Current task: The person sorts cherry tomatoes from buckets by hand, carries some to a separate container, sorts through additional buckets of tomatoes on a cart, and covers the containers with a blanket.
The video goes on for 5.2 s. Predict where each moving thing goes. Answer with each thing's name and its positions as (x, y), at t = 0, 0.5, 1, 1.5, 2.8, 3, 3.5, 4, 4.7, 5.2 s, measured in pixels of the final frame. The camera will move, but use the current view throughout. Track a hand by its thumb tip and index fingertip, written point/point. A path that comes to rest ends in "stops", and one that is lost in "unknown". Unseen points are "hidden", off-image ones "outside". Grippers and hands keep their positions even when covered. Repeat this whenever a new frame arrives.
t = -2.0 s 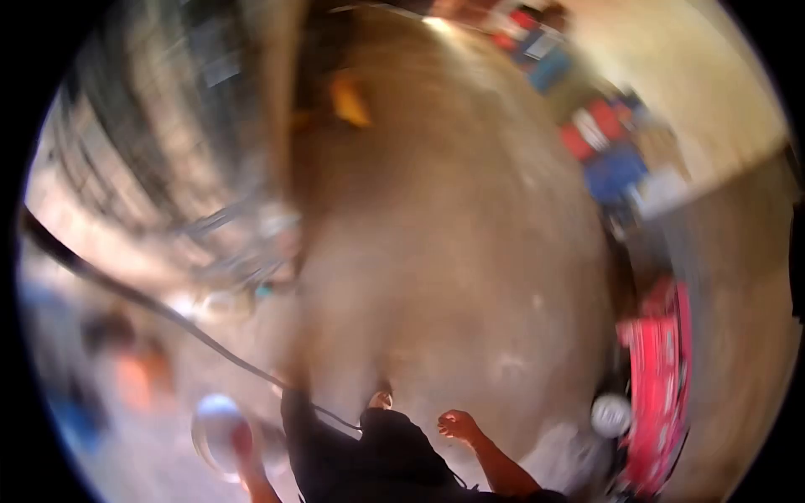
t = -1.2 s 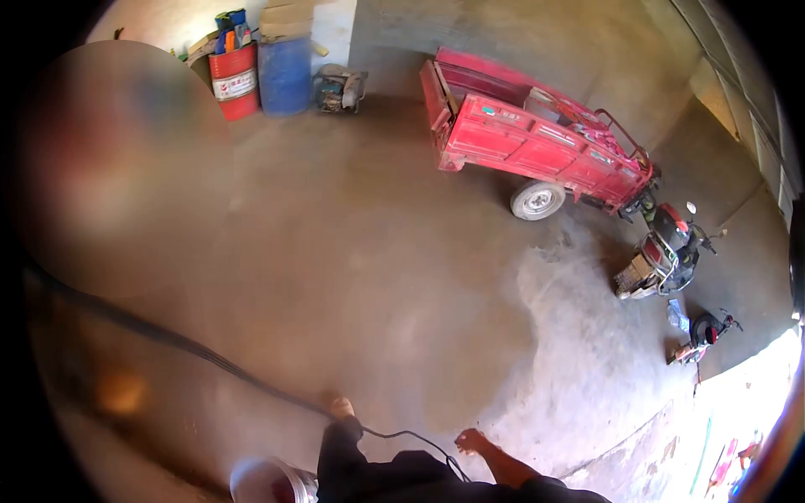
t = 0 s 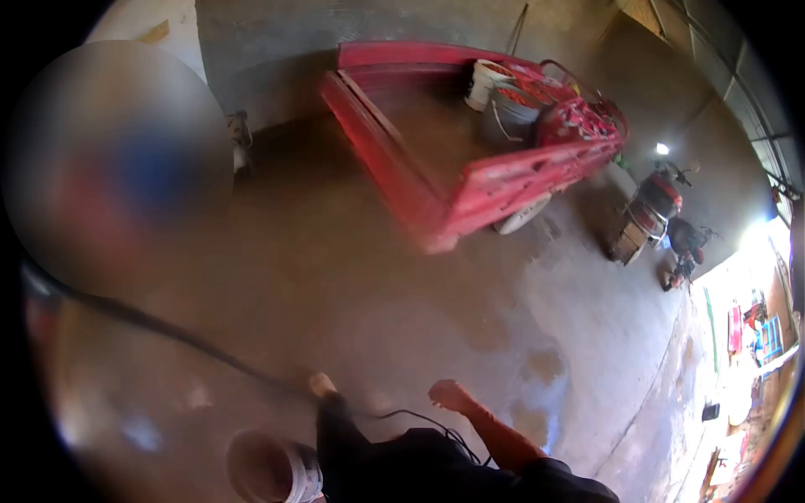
small translucent white bucket: (272, 469) (200, 307) (218, 157) (244, 100) (394, 1) (423, 3) (462, 38) (456, 37) (457, 50) (468, 40)
left hand: (275, 502)/(267, 494) (171, 326)/(171, 324) (188, 158)/(190, 161) (217, 94)/(219, 98) outside outside (452, 19)/(460, 23) (460, 21)/(460, 25) (471, 23)/(478, 32) (489, 33)/(491, 33)
right hand: (427, 393)/(427, 394) (250, 254)/(259, 244) (247, 112)/(258, 120) (264, 73)/(272, 75) outside outside (442, 13)/(443, 19) (444, 8)/(443, 13) (443, 32)/(439, 38) (465, 21)/(466, 23)

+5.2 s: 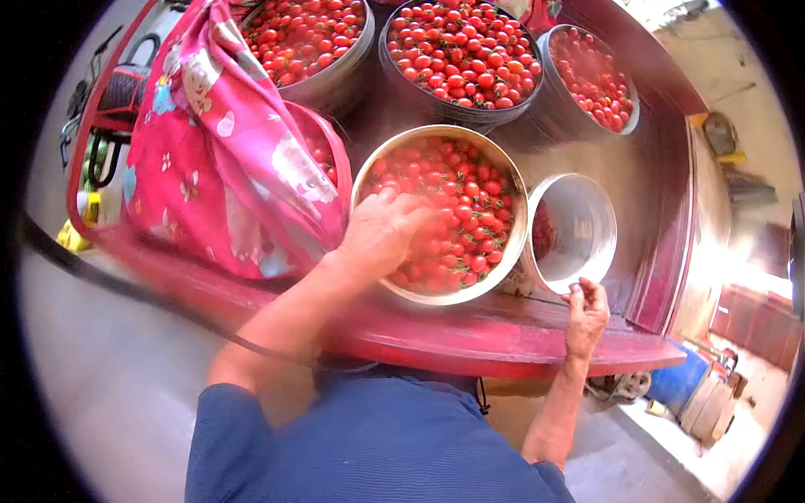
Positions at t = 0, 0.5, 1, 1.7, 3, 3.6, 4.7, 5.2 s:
left hand: (412, 227)/(422, 216) (421, 271)/(431, 249) (402, 224)/(413, 211) (408, 200)/(417, 184) (398, 194)/(409, 181) (392, 203)/(405, 192) (395, 205)/(405, 193) (401, 209)/(411, 197)
right hand: (577, 286)/(579, 278) (424, 273)/(440, 255) (563, 258)/(578, 248) (463, 215)/(469, 199) (546, 218)/(556, 208) (412, 203)/(417, 176) (458, 251)/(458, 231) (480, 244)/(488, 225)

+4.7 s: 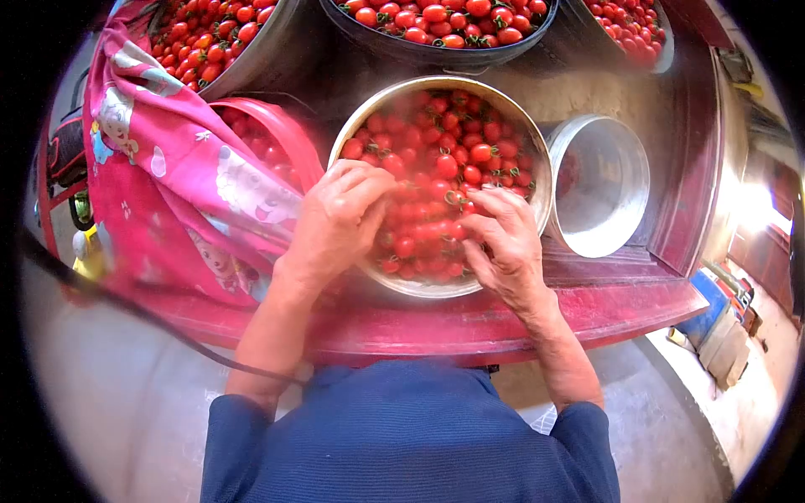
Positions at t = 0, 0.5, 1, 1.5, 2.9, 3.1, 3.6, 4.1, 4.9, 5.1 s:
left hand: (380, 202)/(389, 185) (389, 204)/(398, 188) (392, 209)/(404, 191) (393, 211)/(406, 189) (418, 240)/(426, 221) (411, 244)/(420, 228) (412, 250)/(429, 237) (438, 275)/(453, 262) (382, 236)/(391, 229) (374, 220)/(381, 212)
right hand: (468, 241)/(466, 221) (495, 232)/(504, 213) (500, 227)/(498, 199) (448, 219)/(447, 209) (413, 195)/(401, 172) (432, 200)/(432, 172) (484, 204)/(484, 191) (455, 208)/(452, 191) (412, 230)/(415, 204) (415, 231)/(418, 211)

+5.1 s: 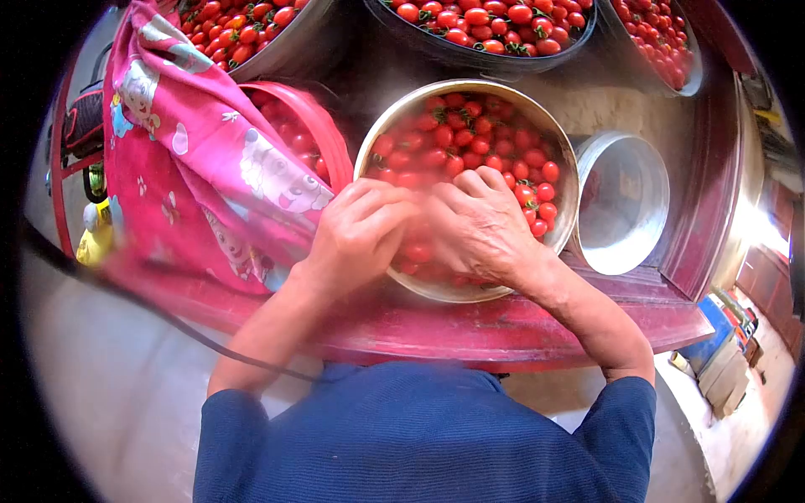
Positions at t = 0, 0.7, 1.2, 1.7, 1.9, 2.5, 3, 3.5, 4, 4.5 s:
left hand: (401, 218)/(409, 210) (403, 207)/(411, 196) (400, 203)/(409, 191) (398, 200)/(412, 190) (391, 193)/(404, 186) (368, 168)/(379, 161) (365, 169)/(376, 162) (374, 177)/(385, 165) stops
right hand: (440, 233)/(445, 213) (503, 185)/(504, 176) (473, 183)/(467, 168) (458, 216)/(446, 189) (440, 194)/(433, 161) (417, 207)/(427, 193) (450, 226)/(458, 217) (493, 197)/(492, 187) (483, 206)/(477, 193) (487, 212)/(482, 204)

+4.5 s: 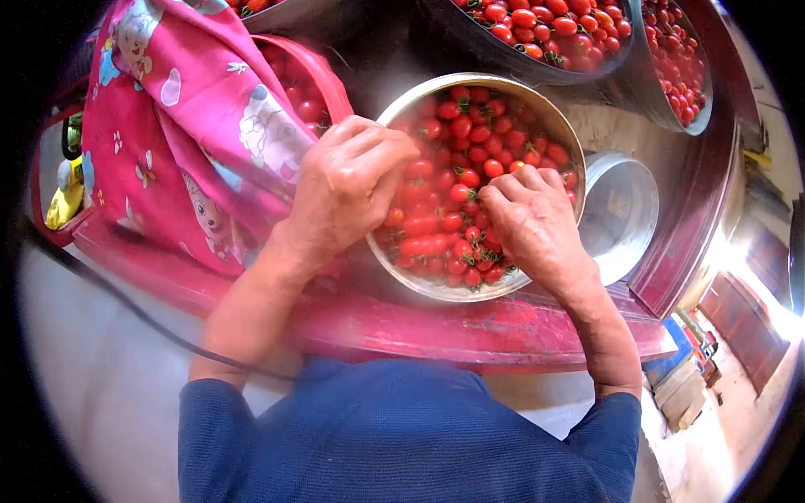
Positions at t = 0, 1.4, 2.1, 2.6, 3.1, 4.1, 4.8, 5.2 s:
red cherry tomato with stem: hidden hidden (547, 185) (529, 203) hidden hidden hidden hidden
left hand: (397, 162)/(408, 151) (400, 158)/(407, 150) (397, 160)/(409, 151) (400, 161)/(410, 152) (396, 160)/(411, 153) (398, 163)/(411, 152) (398, 200)/(416, 180) (363, 213)/(379, 195)
right hand: (499, 215)/(495, 206) (494, 225)/(496, 215) (565, 188)/(541, 171) (536, 211)/(537, 194) (450, 220)/(459, 198) (459, 221)/(466, 209) (503, 210)/(502, 199) (444, 204)/(448, 173)

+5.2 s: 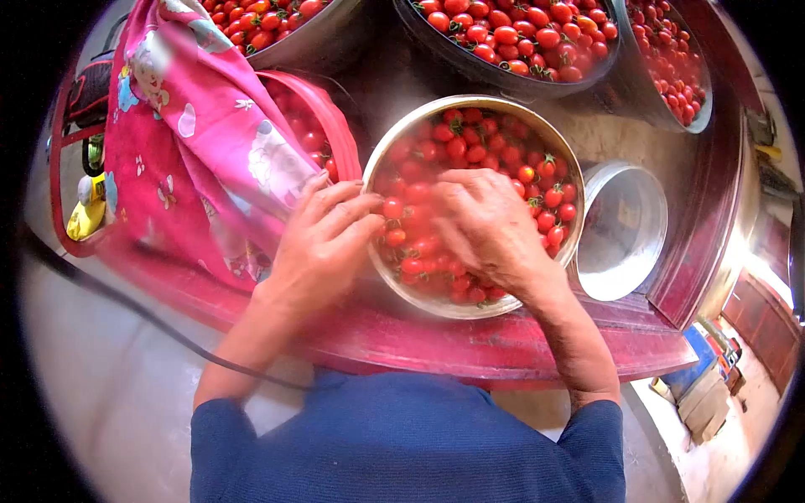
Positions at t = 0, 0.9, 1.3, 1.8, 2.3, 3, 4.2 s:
pink cartoon-print blanket: (201, 153) (178, 165) (177, 168) (180, 180) (173, 177) (156, 147) (159, 153)
left hand: (364, 234)/(376, 217) (292, 254)/(274, 266) (242, 274)/(231, 292) (239, 233)/(206, 209) (217, 211)/(199, 185) (188, 276)/(178, 267) (187, 278)/(179, 269)
right hand: (439, 223)/(440, 194) (459, 245)/(457, 231) (463, 241)/(464, 230) (405, 232)/(417, 210) (420, 236)/(425, 220) (469, 253)/(468, 235) (483, 229)/(481, 203)

